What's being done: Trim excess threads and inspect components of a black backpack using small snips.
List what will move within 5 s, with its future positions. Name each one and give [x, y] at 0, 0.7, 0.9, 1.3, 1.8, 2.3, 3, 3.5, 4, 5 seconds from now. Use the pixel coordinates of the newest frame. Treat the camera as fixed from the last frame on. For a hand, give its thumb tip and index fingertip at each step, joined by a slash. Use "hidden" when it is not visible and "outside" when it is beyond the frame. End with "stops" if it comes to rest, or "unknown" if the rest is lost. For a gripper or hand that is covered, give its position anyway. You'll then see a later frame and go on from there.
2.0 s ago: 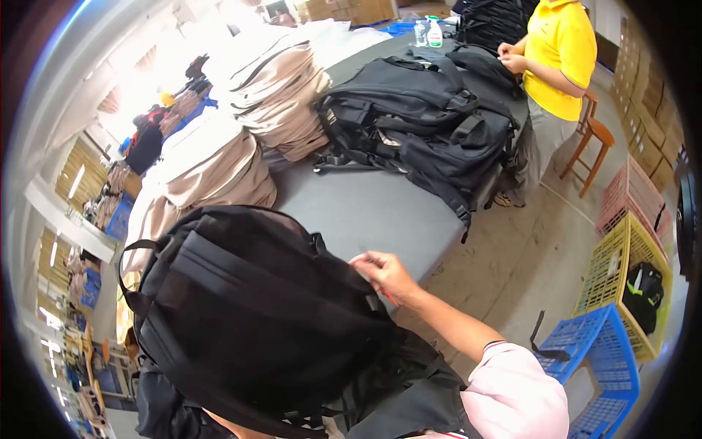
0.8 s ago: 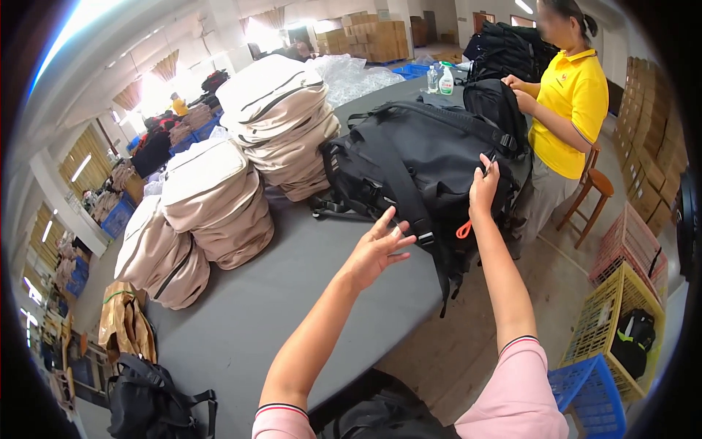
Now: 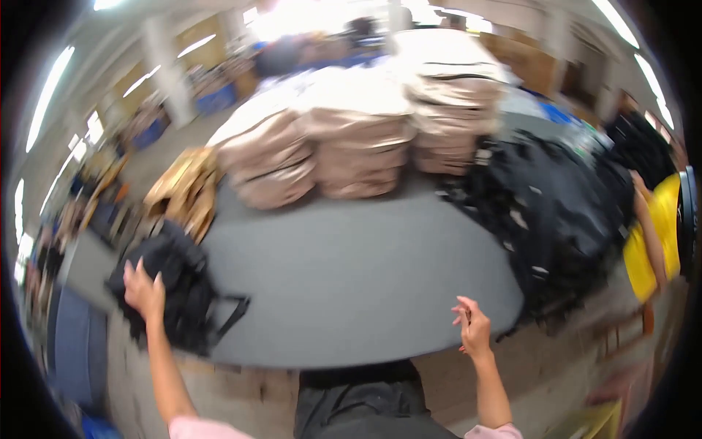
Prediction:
black backpack: [170, 283] [147, 295] [139, 290] [281, 322] [358, 342] [447, 362] [456, 353] [422, 343] [428, 347] [410, 344]
small thread snips with orange cord: [466, 315] [420, 316] [416, 315] [448, 312] [427, 332] [416, 331] [438, 350] [440, 350] [438, 350] [443, 348]
left hand: [156, 277]/[138, 259] [151, 288]/[142, 267] [142, 264]/[137, 258] [319, 372]/[321, 364] [385, 378]/[385, 364] [405, 409]/[405, 369] [399, 396]/[413, 368] [405, 393]/[420, 370] unknown
right hand: [464, 309]/[461, 299] [417, 311]/[416, 311] [411, 313]/[413, 310] [439, 306]/[430, 308] [418, 323]/[412, 325] [408, 333]/[401, 331] [434, 346]/[427, 344] [434, 352]/[429, 352] [433, 352]/[428, 351] [437, 348]/[434, 346]

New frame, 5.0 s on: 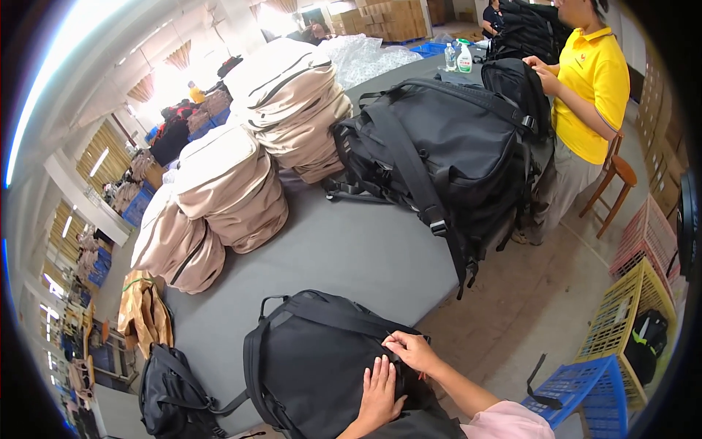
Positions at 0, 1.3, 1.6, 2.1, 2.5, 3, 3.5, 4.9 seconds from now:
black backpack: [324, 364] [331, 362] [338, 359] [339, 362] [335, 365] [333, 365] [351, 376] [322, 362]
small thread snips with orange cord: [395, 339] [372, 336] [374, 337] [376, 336] [379, 337] [376, 338] [383, 342] [328, 301]
right hand: [387, 343]/[386, 342] [364, 339]/[368, 337] [366, 339]/[370, 337] [369, 338]/[371, 337] [370, 337]/[373, 337] [368, 337]/[372, 336] [371, 341]/[376, 341] [322, 302]/[324, 299]

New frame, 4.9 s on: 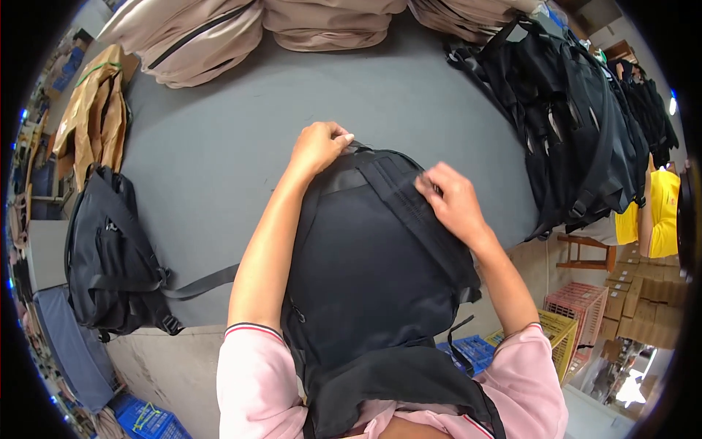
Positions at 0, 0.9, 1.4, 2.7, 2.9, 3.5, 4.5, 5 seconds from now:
black backpack: [373, 258] [373, 246] [372, 247] [369, 249] stops
small thread snips with orange cord: [431, 187] [385, 122] [360, 138] [376, 147] [383, 140] [382, 141] [377, 139] [375, 142]
left hand: [349, 136]/[341, 140] [348, 133]/[349, 135] [346, 136]/[348, 136] [349, 140]/[358, 139] [348, 140]/[356, 138] [359, 129]/[358, 136] [361, 129]/[359, 132] [360, 126]/[359, 129]
right hand: [421, 183]/[425, 180] [368, 132]/[376, 136] [364, 146]/[368, 140] [384, 153]/[380, 141] [386, 144]/[383, 136] [376, 153]/[372, 148] [388, 147]/[386, 140] [385, 147]/[383, 137]

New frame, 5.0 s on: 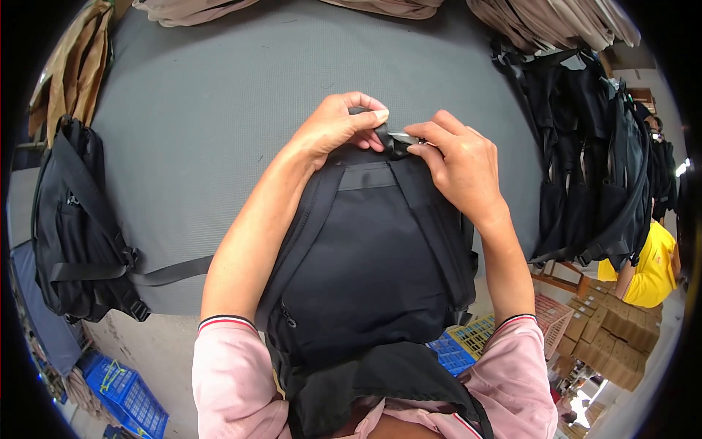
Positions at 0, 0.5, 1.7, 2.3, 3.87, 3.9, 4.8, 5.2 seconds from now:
small thread snips with orange cord: [407, 138] [405, 138] [362, 136] [374, 106] [360, 132] [359, 131] [395, 124] [449, 209]
left hand: [389, 113]/[384, 114] [382, 104]/[382, 112] [330, 146]/[338, 113] [330, 144]/[329, 123] [337, 147]/[342, 134] [337, 148]/[342, 134] [328, 139]/[322, 108] [299, 200]/[283, 213]
right hand: [417, 147]/[418, 136] [416, 143]/[415, 131] [371, 147]/[371, 128] [370, 122]/[371, 99] [372, 139]/[369, 126] [372, 138]/[368, 126] [394, 132]/[400, 116] [430, 210]/[455, 208]

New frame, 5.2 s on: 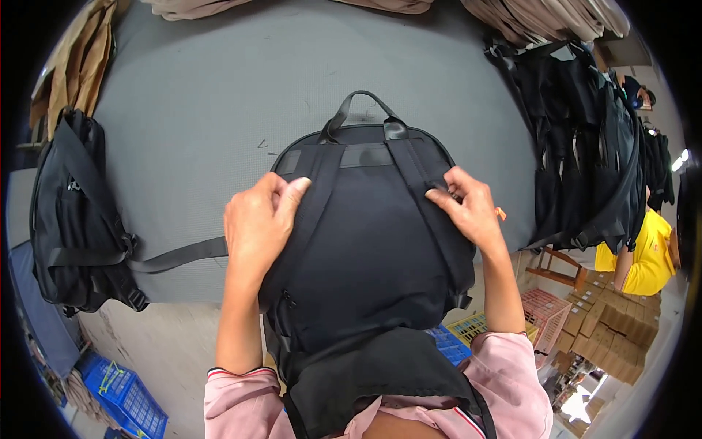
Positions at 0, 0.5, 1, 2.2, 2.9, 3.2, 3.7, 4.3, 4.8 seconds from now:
black backpack: [367, 233] [372, 234] [378, 242] [378, 252] [381, 264] [375, 264] stops
small thread snips with orange cord: [445, 191] [438, 214] [443, 236] [458, 209] [455, 214] [443, 206] [441, 206] [440, 203] [450, 193]
left hand: [299, 181]/[283, 194] [315, 200]/[299, 185] [406, 190]/[406, 133] [393, 187]/[405, 162] [417, 210]/[408, 180] [415, 207]/[411, 179] [413, 207]/[416, 177] stops
right hand: [427, 192]/[451, 191] [416, 214]/[447, 219] [412, 237]/[421, 192] [440, 203]/[447, 194] [455, 225]/[471, 203] [447, 215]/[456, 204] [448, 213]/[453, 200] [446, 211]/[453, 197] [445, 209]/[450, 188]

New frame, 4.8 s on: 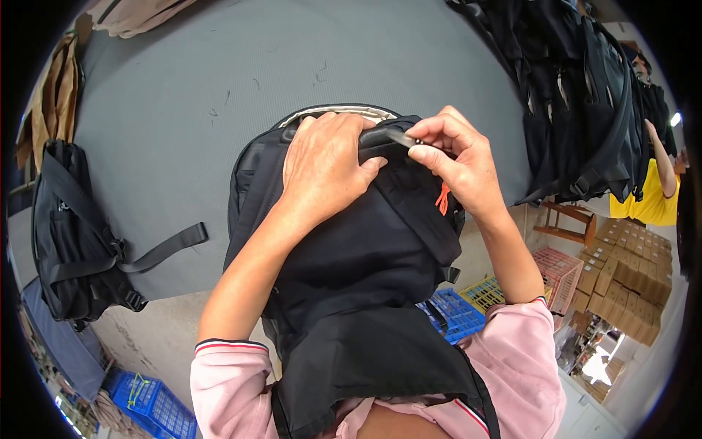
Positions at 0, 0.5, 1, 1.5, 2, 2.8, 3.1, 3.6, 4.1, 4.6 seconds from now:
black backpack: [342, 225] [341, 223] [340, 224] [347, 217] [335, 212] [328, 210] [326, 210] stops
small thread snips with orange cord: [408, 140] [385, 149] [396, 149] [453, 154] [412, 146] [301, 109] [300, 116] [324, 117] [317, 121] [314, 133]
left hand: [376, 162]/[369, 126] [373, 157]/[368, 127] [374, 156]/[367, 120] [374, 154]/[358, 114] [260, 168]/[251, 172] [274, 185]/[259, 172] [280, 185]/[263, 177] [278, 174]/[260, 163] [288, 151]/[258, 155] [280, 156]/[261, 161]
right hand: [406, 159]/[407, 136] [380, 147]/[385, 141] [398, 155]/[407, 143] [428, 150]/[440, 139] [395, 145]/[399, 140] [305, 119]/[293, 106] [292, 128]/[289, 116] [309, 127]/[320, 112] [321, 129]/[326, 112] [322, 139]/[325, 123]

